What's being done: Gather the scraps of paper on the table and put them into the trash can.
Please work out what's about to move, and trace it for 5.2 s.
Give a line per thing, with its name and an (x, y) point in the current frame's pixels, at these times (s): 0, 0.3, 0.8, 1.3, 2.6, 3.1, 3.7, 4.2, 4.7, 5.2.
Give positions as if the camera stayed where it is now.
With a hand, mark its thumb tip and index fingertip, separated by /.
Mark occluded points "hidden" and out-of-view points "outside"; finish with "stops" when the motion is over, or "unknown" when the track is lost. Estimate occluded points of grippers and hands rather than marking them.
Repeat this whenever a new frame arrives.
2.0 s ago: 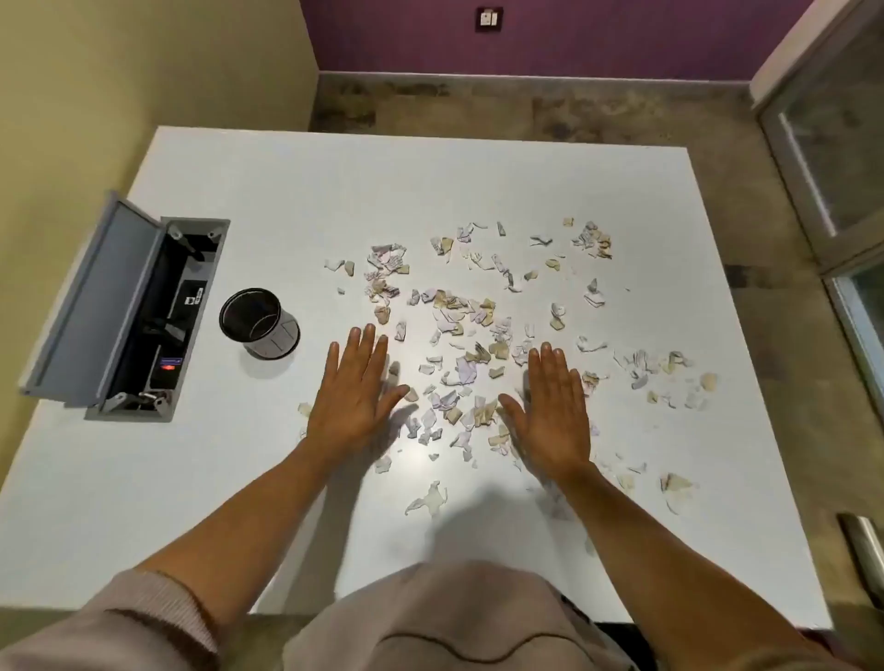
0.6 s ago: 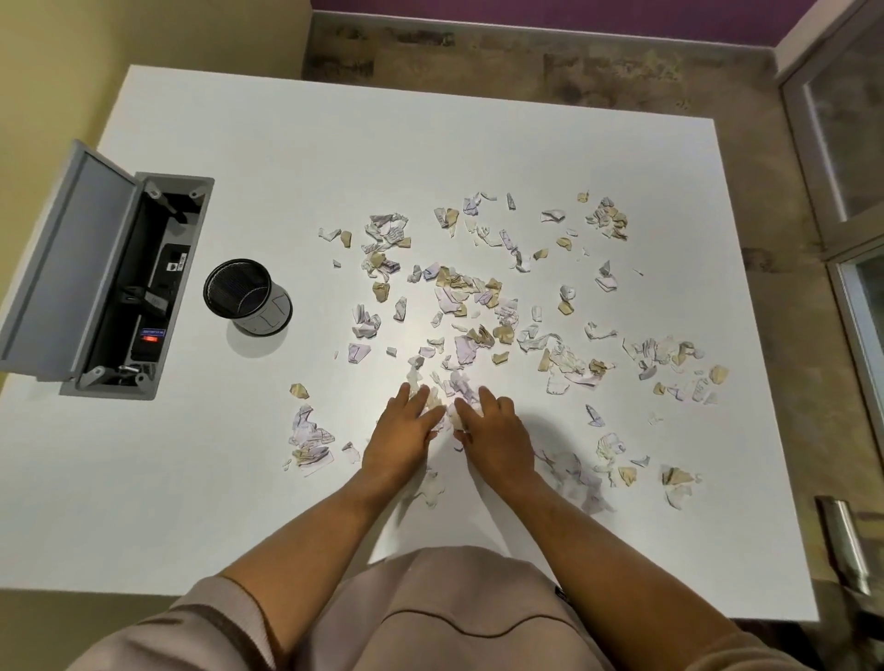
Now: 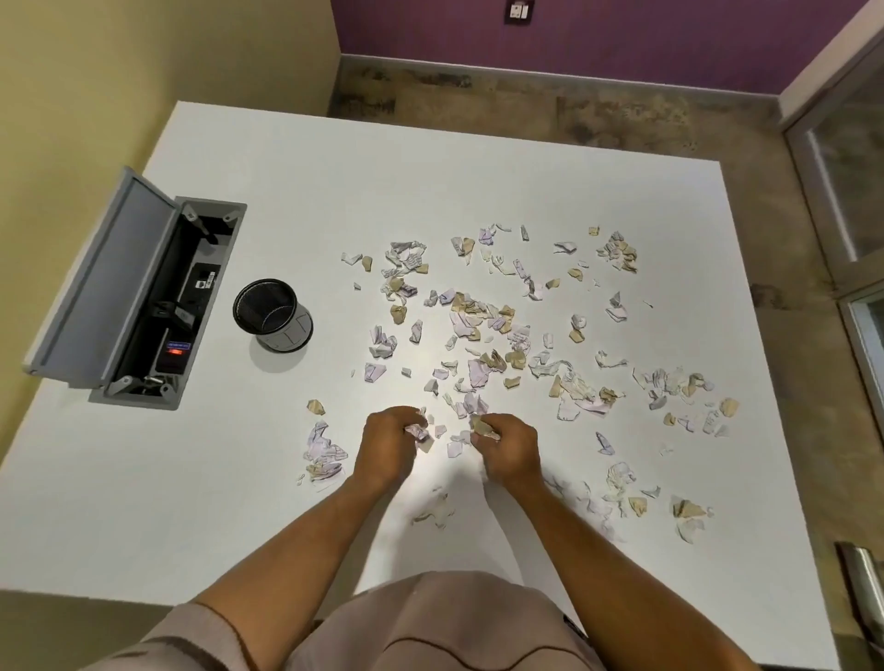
bunch of paper scraps: (417, 432) (373, 393) (256, 300) (281, 312) stops
bunch of paper scraps: (482, 426) (443, 398) (339, 333) (315, 304) (277, 314) (277, 314) (277, 314) hidden hidden hidden
bunch of paper scraps: (323, 454) (323, 454) (323, 454) (323, 454) (323, 454) (324, 463) (414, 462) (403, 460) (437, 465) (438, 474)
left hand: (400, 440)/(423, 435) (366, 402)/(380, 385) (259, 304)/(264, 291) (275, 299)/(265, 280) (262, 345)/(248, 329) (339, 455)/(310, 422) (421, 475)/(393, 431) (365, 424)/(327, 404) (456, 489)/(424, 432) (445, 516)/(418, 434)
right hand: (475, 435)/(477, 427) (426, 410)/(429, 410) (328, 355)/(333, 353) (305, 325)/(309, 323) (307, 293)/(289, 287) (447, 410)/(466, 386) (449, 452)/(473, 418) (584, 471)/(614, 456) (520, 472)/(538, 443) (510, 521)/(527, 455)

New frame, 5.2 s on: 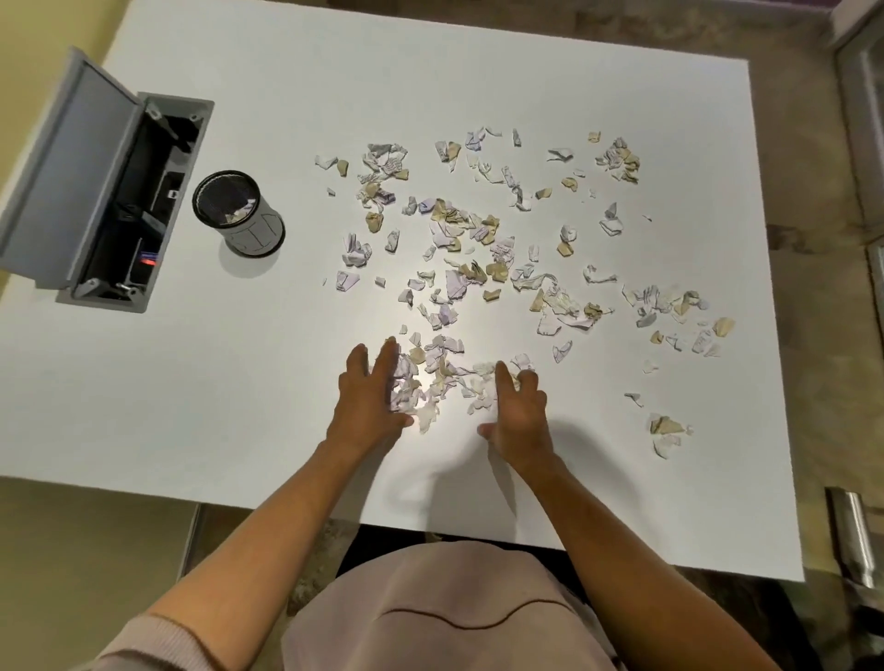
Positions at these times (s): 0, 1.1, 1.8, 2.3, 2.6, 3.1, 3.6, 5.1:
bunch of paper scraps: (409, 383) (402, 376) (297, 296) (202, 193) (230, 199) (206, 192) hidden hidden
bunch of paper scraps: (483, 386) (452, 366) (374, 290) (290, 232) (285, 223) (251, 186) (208, 202) (235, 210)
left hand: (414, 423)/(388, 342) (392, 384)/(393, 391) (302, 302)/(301, 301) (208, 201)/(211, 207) (212, 197)/(226, 193) (183, 181)/(198, 174) (188, 205)/(196, 197) (226, 199)/(240, 205)
right hand: (481, 431)/(502, 367) (453, 375)/(445, 371) (360, 298)/(363, 288) (279, 239)/(280, 229) (278, 227)/(279, 215) (229, 191)/(240, 185) (210, 203)/(208, 189) (262, 229)/(236, 190)

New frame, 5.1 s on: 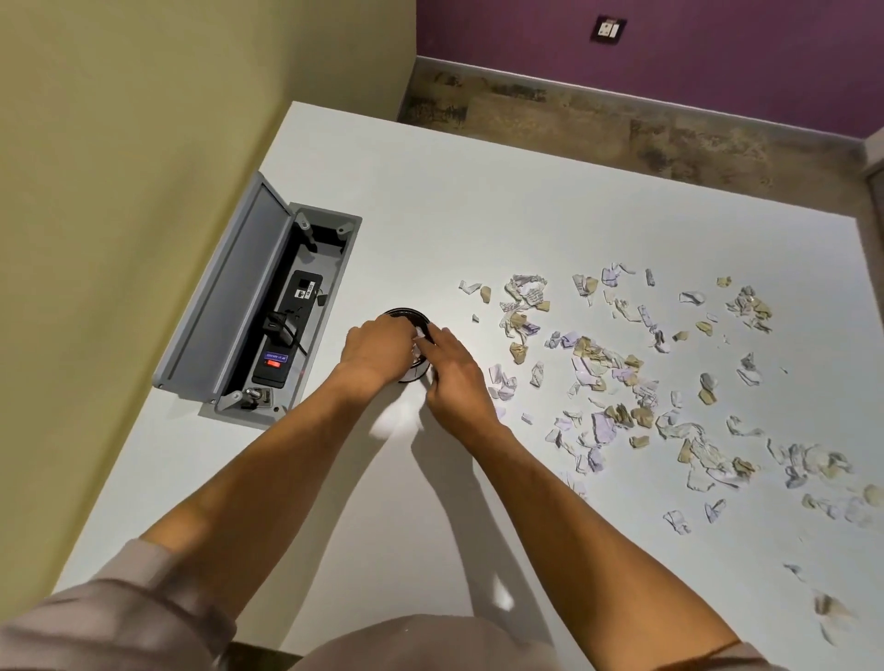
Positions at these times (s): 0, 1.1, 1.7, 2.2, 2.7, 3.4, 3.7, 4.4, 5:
bunch of paper scraps: hidden hidden hidden hidden hidden (668, 472) (677, 504) (677, 504) (629, 457)
left hand: (405, 340)/(411, 341) (534, 481)/(515, 434) (532, 490)/(514, 443) (536, 490)/(517, 443) (534, 488)/(516, 443) (532, 488)/(515, 442) (535, 489)/(515, 444) (535, 488)/(515, 443) (560, 455)/(554, 418)
right hand: (443, 376)/(418, 333) (693, 592)/(744, 588) (621, 519)/(659, 502) (798, 591)/(844, 600) (704, 536)/(743, 517) (682, 478)/(699, 451) (749, 521)/(774, 502) (701, 506)/(732, 481) (638, 470)/(656, 440)

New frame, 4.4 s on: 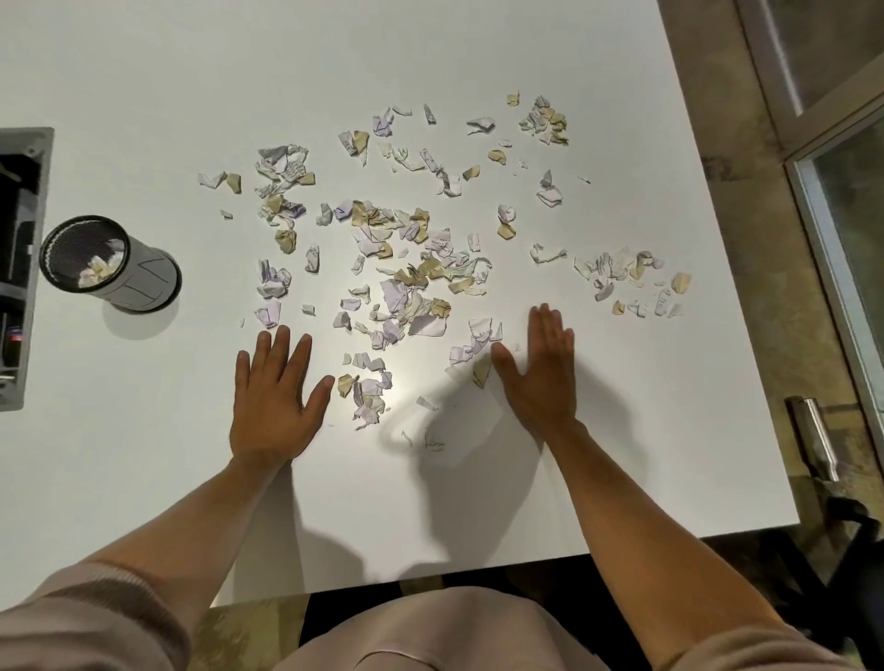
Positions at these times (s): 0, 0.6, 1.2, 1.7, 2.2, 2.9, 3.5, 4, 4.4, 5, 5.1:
bunch of paper scraps: (366, 389) (365, 385) (395, 368) (391, 369) (393, 379) (328, 360) (121, 279) (123, 253) (139, 255) (129, 257) (129, 255)
bunch of paper scraps: (478, 349) (417, 316) (416, 366) (431, 363) (417, 379) (393, 367) (277, 319) (249, 322) (235, 326) (232, 330) (241, 332)
left hand: (324, 378)/(301, 339) (337, 335)/(326, 298) (393, 379)/(394, 363) (385, 409)/(396, 346) (377, 392)/(387, 388) (334, 372)/(337, 366) (138, 288)/(137, 280) (89, 258)/(99, 249) (109, 258)/(119, 255) (96, 258)/(112, 253) (99, 259)/(115, 257)
right hand: (498, 343)/(537, 310) (425, 326)/(440, 289) (424, 382)/(423, 355) (417, 419)/(411, 352) (443, 421)/(426, 407) (383, 365)/(386, 363) (255, 318)/(255, 313) (227, 316)/(227, 312) (208, 322)/(206, 319) (199, 331)/(206, 332) (205, 331)/(225, 340)

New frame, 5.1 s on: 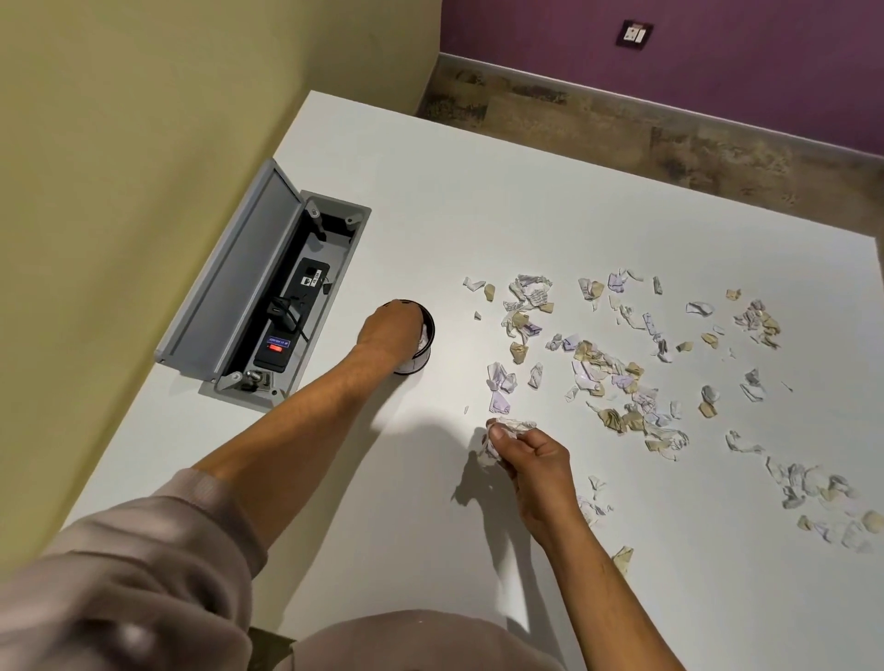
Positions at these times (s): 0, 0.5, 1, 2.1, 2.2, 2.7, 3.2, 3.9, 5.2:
bunch of paper scraps: (421, 336) (399, 336) (399, 336) hidden hidden hidden hidden hidden hidden
bunch of paper scraps: (501, 437) (462, 406) (423, 338) (394, 339) (394, 340) (397, 337) stops
left hand: (403, 334)/(407, 333) (361, 381)/(364, 373) (394, 447)/(389, 409) (394, 447)/(388, 410) (395, 447)/(388, 410) (394, 448)/(388, 410) (393, 447)/(387, 410) (432, 453)/(424, 420) (477, 463)/(467, 421)
right hand: (490, 434)/(488, 440) (452, 399)/(454, 397) (422, 333)/(425, 336) (402, 332)/(380, 327) (397, 332)/(381, 337) (394, 337)/(394, 343) (420, 325)/(399, 324) (613, 534)/(652, 522) (503, 526)/(565, 475)

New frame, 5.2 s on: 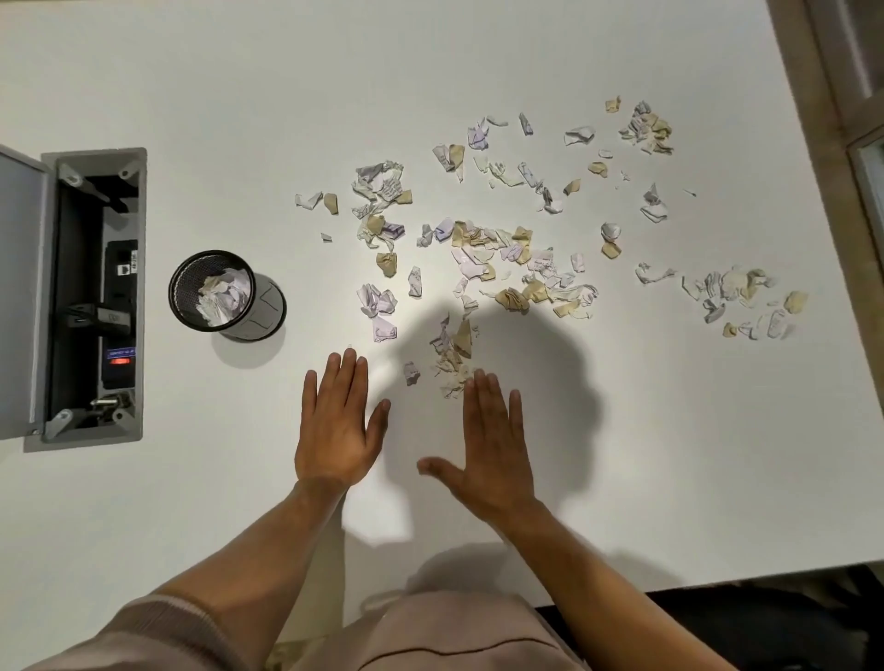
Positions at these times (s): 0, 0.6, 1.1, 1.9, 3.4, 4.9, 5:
bunch of paper scraps: (378, 310) (378, 310) (378, 310) (442, 306) (458, 292) (409, 301) (390, 298)
bunch of paper scraps: (541, 292) (541, 290) (542, 289) (542, 289) (540, 285) (483, 300) (467, 297)
left hand: (378, 402)/(356, 362) (377, 401)/(358, 363) (376, 400)/(358, 363) (439, 289)/(421, 263) (475, 328)/(441, 257) (406, 309)/(413, 297) (387, 308)/(388, 292)
right hand: (421, 457)/(474, 379) (439, 350)/(479, 288) (539, 342)/(579, 310) (539, 343)/(574, 310) (543, 331)/(575, 298) (476, 303)/(474, 300) (460, 307)/(458, 299)

